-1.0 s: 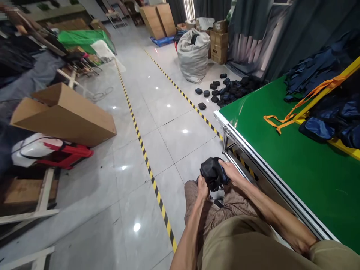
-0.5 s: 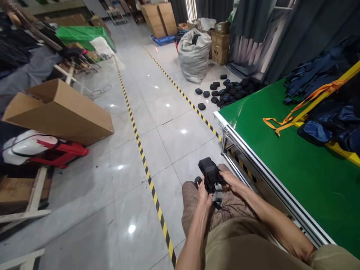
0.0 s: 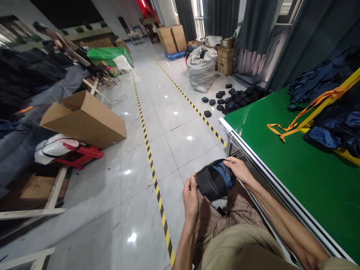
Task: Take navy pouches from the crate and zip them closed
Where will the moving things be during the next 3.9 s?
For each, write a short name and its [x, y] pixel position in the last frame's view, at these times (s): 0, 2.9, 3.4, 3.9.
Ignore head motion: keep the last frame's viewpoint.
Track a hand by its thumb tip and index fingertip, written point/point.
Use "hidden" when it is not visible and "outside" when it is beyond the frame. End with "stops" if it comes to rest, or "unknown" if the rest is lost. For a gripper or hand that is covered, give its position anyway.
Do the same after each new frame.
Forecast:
navy and black zip pouch: [215, 180] [284, 92] hidden hidden
navy and black zip pouch: hidden outside outside [313, 162]
right hand: [223, 162]/[222, 165] [303, 135]/[307, 129] outside [305, 174]/[300, 172]

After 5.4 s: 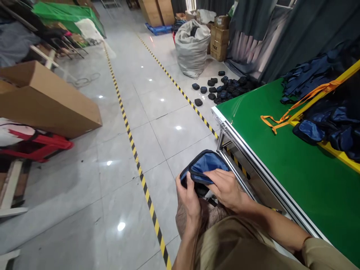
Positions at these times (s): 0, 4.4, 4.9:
right hand: [204, 182]/[200, 180] [217, 170]/[220, 173] [219, 173]/[220, 175]

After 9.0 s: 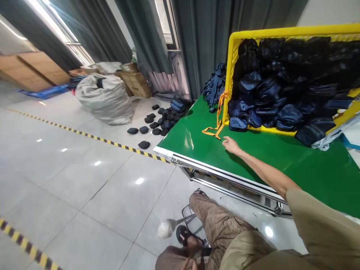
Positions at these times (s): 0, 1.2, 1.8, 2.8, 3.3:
navy and black zip pouch: [238, 124] [223, 158] [220, 205] [224, 212] [223, 211]
navy and black zip pouch: hidden hidden hidden [265, 161] [246, 163]
right hand: [223, 142]/[222, 136] [229, 152]/[231, 155] [215, 190]/[221, 194] [262, 167]/[267, 157] [249, 176]/[247, 172]

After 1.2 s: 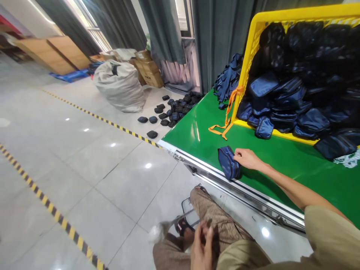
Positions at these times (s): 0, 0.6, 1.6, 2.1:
navy and black zip pouch: [228, 162] [216, 222] [223, 230] [222, 228]
navy and black zip pouch: hidden hidden [276, 172] [254, 172]
right hand: [236, 157]/[237, 160] [216, 198]/[222, 203] [272, 178]/[279, 168] [255, 187]/[253, 182]

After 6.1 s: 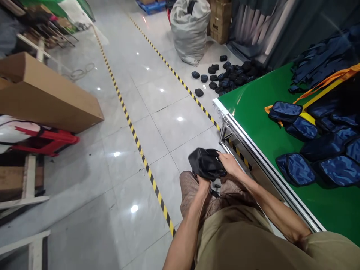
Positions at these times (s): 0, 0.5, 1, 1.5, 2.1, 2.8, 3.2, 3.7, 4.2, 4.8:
navy and black zip pouch: [206, 164] [212, 166] [210, 167] [224, 203] [225, 209] [228, 212] [232, 212] [233, 188] hidden hidden
navy and black zip pouch: [295, 169] [295, 169] [295, 169] [295, 169] [295, 169] [295, 169] [295, 169] [295, 169] [292, 162] [256, 177]
right hand: [217, 152]/[221, 163] [217, 164]/[222, 170] [220, 151]/[221, 156] [216, 188]/[217, 190] [233, 195]/[227, 195] [232, 185]/[238, 192] [232, 196]/[234, 188] [241, 170]/[240, 171] [285, 169]/[291, 163] [260, 168]/[265, 171]

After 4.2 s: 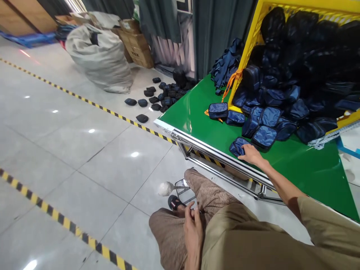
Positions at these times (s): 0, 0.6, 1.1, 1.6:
navy and black zip pouch: [240, 147] [214, 177] [204, 184] [211, 184]
left hand: [196, 207]/[195, 203] [220, 190]/[215, 185] [207, 191]/[211, 188] [209, 194]/[213, 193]
right hand: [239, 155]/[240, 148] [216, 166]/[221, 167] [207, 184]/[212, 188] [216, 162]/[221, 168]

